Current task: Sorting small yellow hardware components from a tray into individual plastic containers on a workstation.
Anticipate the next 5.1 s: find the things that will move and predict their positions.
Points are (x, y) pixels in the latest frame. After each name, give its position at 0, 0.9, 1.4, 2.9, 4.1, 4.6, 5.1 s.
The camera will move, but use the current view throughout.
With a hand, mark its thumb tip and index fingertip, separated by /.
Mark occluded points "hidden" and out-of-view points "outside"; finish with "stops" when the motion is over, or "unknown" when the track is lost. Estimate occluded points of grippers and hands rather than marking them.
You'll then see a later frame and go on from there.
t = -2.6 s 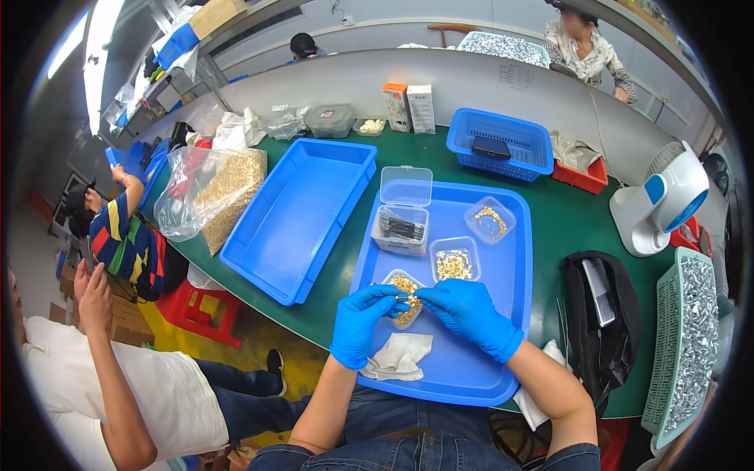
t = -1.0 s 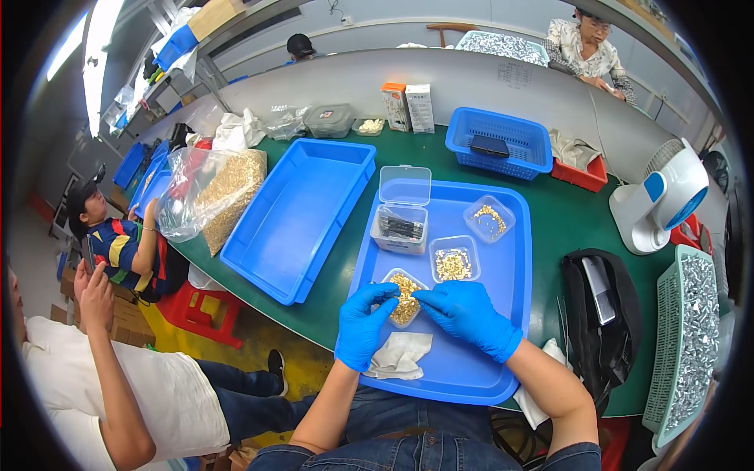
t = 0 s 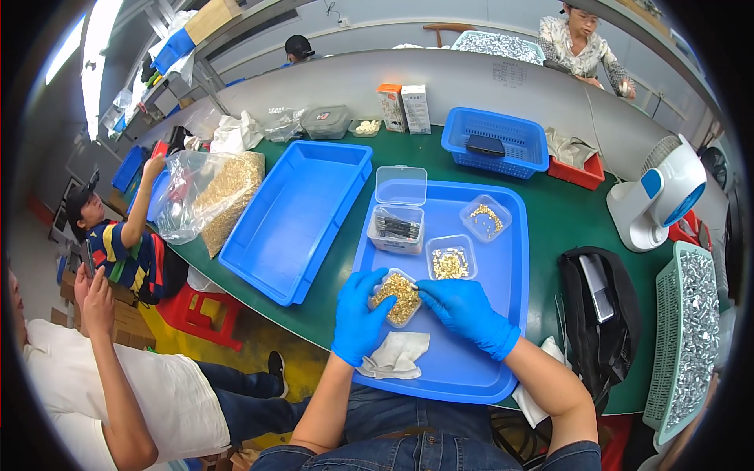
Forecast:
thin metal pin with small gold parts: (415, 287) (407, 296) (408, 295) (406, 298) (408, 302) (414, 289) (409, 296)
left hand: (395, 300)/(390, 280) (390, 298)/(392, 289) (391, 297)/(394, 290) (386, 297)/(392, 290) (396, 303)/(399, 290) (395, 304)/(399, 294) (389, 297)/(390, 289)

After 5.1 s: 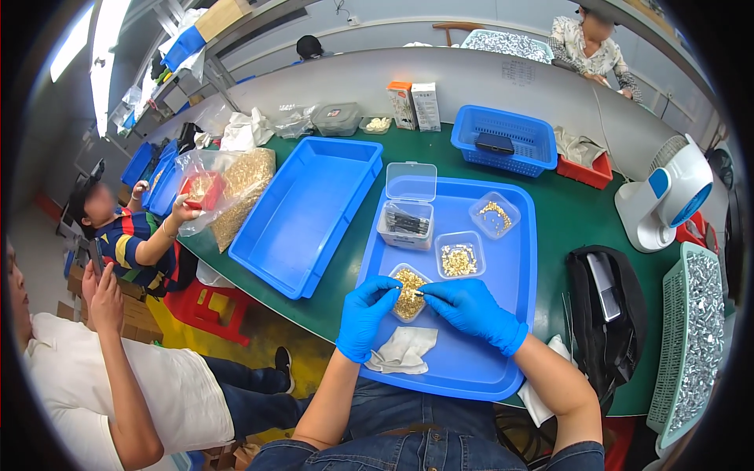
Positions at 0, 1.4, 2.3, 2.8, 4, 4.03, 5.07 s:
left hand: (398, 292)/(399, 284) (400, 296)/(405, 286) (405, 306)/(408, 292) (400, 301)/(403, 289) stops

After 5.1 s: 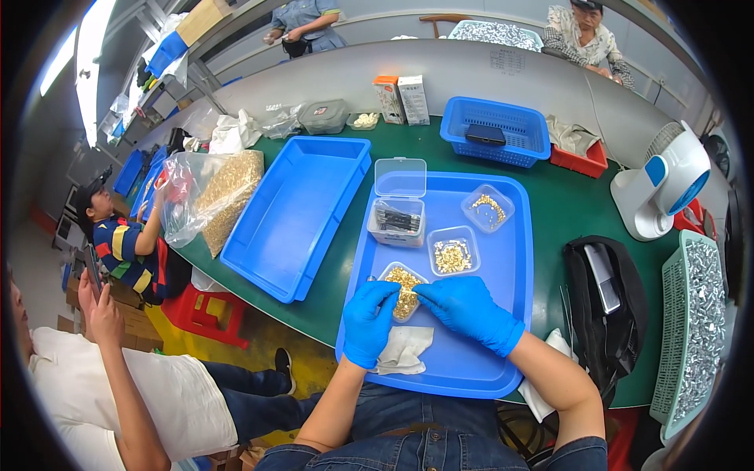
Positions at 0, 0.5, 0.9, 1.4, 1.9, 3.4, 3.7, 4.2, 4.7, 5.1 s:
left hand: (392, 295)/(396, 285) (397, 305)/(399, 293) (400, 299)/(402, 288) (393, 296)/(399, 286) (389, 297)/(397, 287) (392, 299)/(395, 284) (393, 299)/(404, 280) (396, 296)/(393, 270) (417, 291)/(418, 274) (444, 268)/(447, 255)
right hand: (426, 302)/(416, 289) (427, 309)/(415, 298) (421, 311)/(412, 301) (420, 301)/(413, 292) (422, 304)/(414, 292) (424, 306)/(414, 296) (422, 305)/(413, 300) (424, 293)/(413, 286) (470, 256)/(465, 240) (465, 253)/(459, 234)

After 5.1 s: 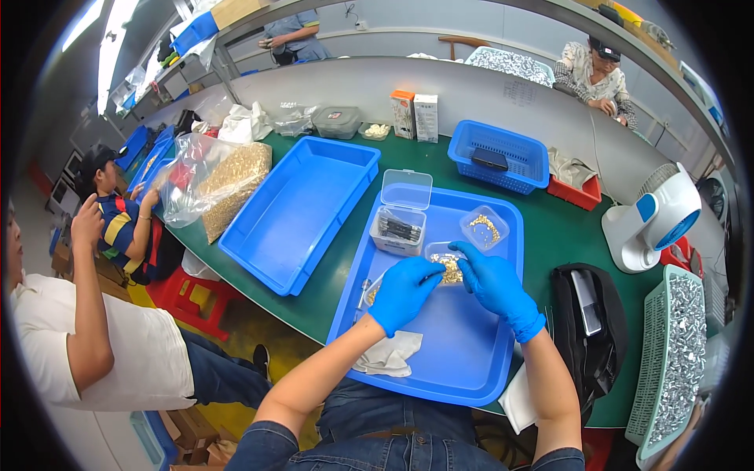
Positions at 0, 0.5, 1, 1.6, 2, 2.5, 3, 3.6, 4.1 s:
left hand: (439, 278)/(442, 267) (455, 270)/(457, 264) (454, 269)/(458, 259) (392, 287)/(398, 280) (384, 292)/(389, 284) (390, 297)/(388, 275) (389, 297)/(386, 272) (391, 301)/(389, 274) (388, 305)/(389, 287)
right hand: (460, 266)/(455, 248) (471, 258)/(465, 239) (474, 255)/(467, 240) (425, 297)/(417, 288) (418, 303)/(412, 294) (418, 306)/(413, 297) (418, 305)/(412, 296) (419, 305)/(414, 296) (421, 299)/(417, 289)

